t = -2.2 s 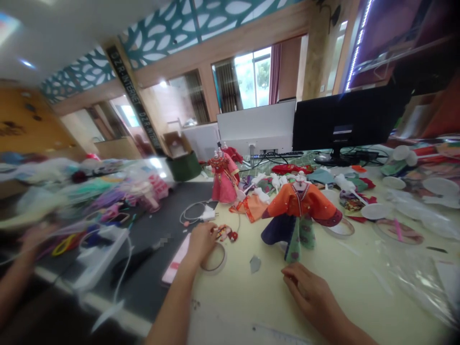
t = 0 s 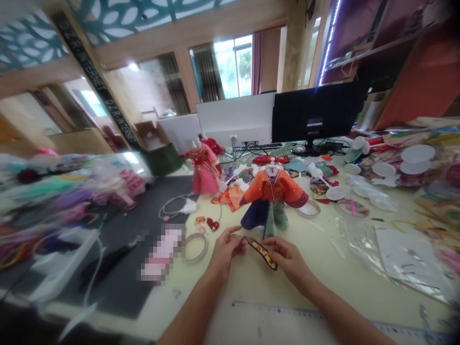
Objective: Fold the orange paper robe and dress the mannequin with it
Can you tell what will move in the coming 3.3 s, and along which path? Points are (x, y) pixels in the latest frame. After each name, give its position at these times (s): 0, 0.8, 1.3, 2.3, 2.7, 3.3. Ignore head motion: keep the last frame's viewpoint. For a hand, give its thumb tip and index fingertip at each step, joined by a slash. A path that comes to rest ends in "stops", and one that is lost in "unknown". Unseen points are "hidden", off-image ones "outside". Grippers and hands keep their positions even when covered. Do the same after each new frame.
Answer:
navy strip with yellow-red embroidery: (260, 250) (235, 237) (266, 295) (261, 302) (267, 310) (266, 294)
navy strip with yellow-red embroidery: (266, 257) (282, 246) (307, 298) (304, 294) stops
left hand: (243, 235)/(242, 228) (238, 230)/(236, 222) (262, 292)/(266, 286) (258, 308)/(269, 271) (253, 291)/(264, 267) (262, 271)/(266, 251)
right hand: (267, 249)/(261, 246) (286, 237)/(281, 237) (308, 294)/(304, 297) (276, 310)/(264, 283) (279, 322)/(275, 319) (290, 315)/(281, 285)

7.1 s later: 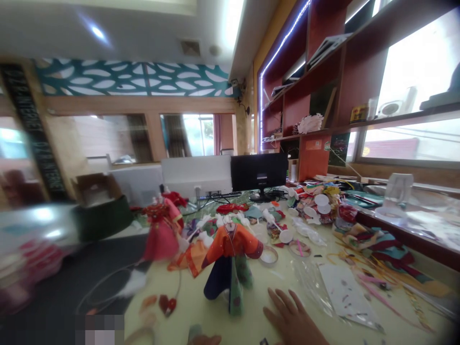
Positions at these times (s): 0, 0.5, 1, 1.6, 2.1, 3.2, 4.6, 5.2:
small dark red pointed fabric piece: (165, 305) (165, 305) (165, 305) (165, 305) (165, 305) (167, 306) (208, 342) outside
right hand: outside/(265, 309) (284, 334)/(277, 300) (293, 318)/(288, 295) (293, 329)/(287, 301) (302, 337)/(294, 325) (275, 315)/(270, 312) (275, 316)/(269, 314) (274, 320)/(269, 316)

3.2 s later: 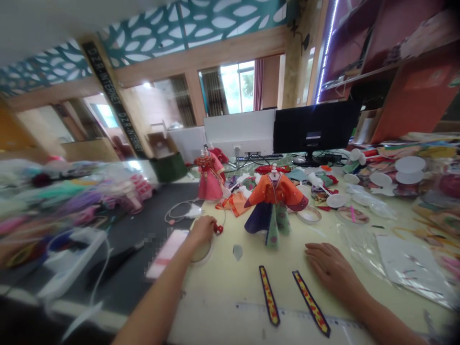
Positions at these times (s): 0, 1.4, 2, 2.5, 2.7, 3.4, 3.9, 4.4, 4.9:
small dark red pointed fabric piece: (216, 228) (248, 255) (239, 271) stops
small gray-blue fabric piece: (237, 252) (237, 252) (237, 252) (239, 253) (238, 250) (262, 262) (243, 254) (228, 248) (228, 248)
left hand: (219, 224)/(217, 219) (246, 252)/(246, 245) (221, 266)/(226, 262) (232, 246)/(238, 250) (230, 245)/(234, 249) (260, 267)/(260, 269) (274, 287)/(273, 293) (211, 243)/(216, 239) (184, 250)/(170, 232)
right hand: (311, 257)/(305, 254) (310, 257)/(303, 255) (309, 259)/(303, 256) (310, 259)/(305, 255) (310, 259)/(304, 256) (310, 259)/(304, 255) (295, 290)/(287, 269) (293, 273)/(289, 273) (295, 275)/(289, 272)

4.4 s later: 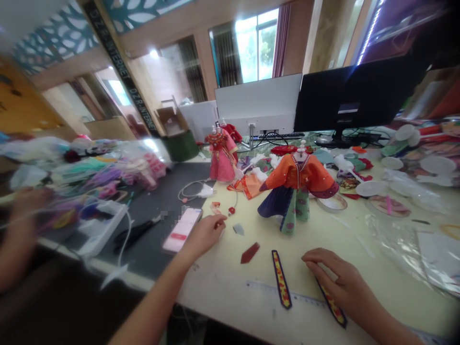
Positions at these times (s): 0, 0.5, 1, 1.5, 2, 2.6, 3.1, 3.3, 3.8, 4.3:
small green pointed fabric piece: hidden hidden (197, 221) (197, 221) (197, 221) (198, 219) (217, 217) (226, 215) (300, 275) (308, 293)
left hand: (223, 223)/(228, 220) (196, 227)/(183, 209) (186, 227)/(175, 208) (183, 229)/(174, 210) (186, 228)/(180, 212) (196, 225)/(197, 227) (195, 216)/(197, 220) (223, 219)/(224, 223) (296, 284)/(296, 295) (253, 255)/(257, 256)
right hand: (311, 263)/(306, 262) (314, 266)/(306, 260) (313, 267)/(306, 259) (310, 267)/(303, 260) (310, 268)/(303, 261) (309, 266)/(303, 261) (310, 266)/(304, 260) (311, 268)/(303, 261) (309, 292)/(294, 292) (306, 300)/(304, 317)

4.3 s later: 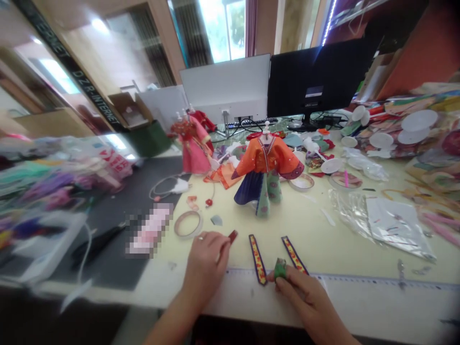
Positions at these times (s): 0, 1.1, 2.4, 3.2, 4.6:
small dark red pointed fabric piece: (232, 237) (196, 204) stops
small green pointed fabric piece: (280, 269) (281, 272) (285, 286) (287, 294) (290, 292)
left hand: (227, 245)/(232, 245) (195, 203)/(197, 202) (272, 275)/(271, 266) (271, 273)/(278, 279) (265, 264)/(268, 271)
right hand: (278, 277)/(277, 292) (278, 283)/(273, 289) (286, 271)/(288, 282) (284, 277)/(283, 285) (286, 273)/(289, 285)

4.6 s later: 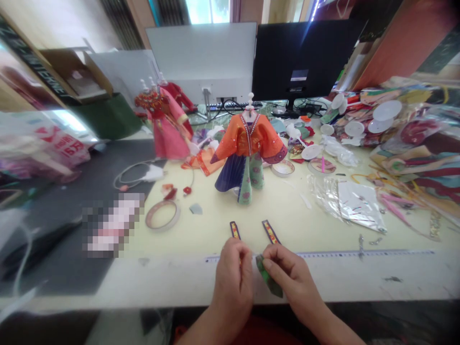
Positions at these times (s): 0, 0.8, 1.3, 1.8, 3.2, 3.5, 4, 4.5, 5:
small green pointed fabric piece: (268, 275) (271, 271) (269, 271) (259, 254) (256, 240) (253, 239) (249, 233) (253, 234) (255, 236)
left hand: (245, 251)/(248, 257) (206, 242)/(203, 248) unknown
right hand: (265, 258)/(268, 269) (270, 255)/(271, 264) (267, 257)/(269, 267) (257, 245)/(258, 252) (256, 231)/(257, 221) (255, 232)/(255, 220) (254, 228)/(254, 214) (257, 225)/(252, 212) (259, 221)/(255, 209)

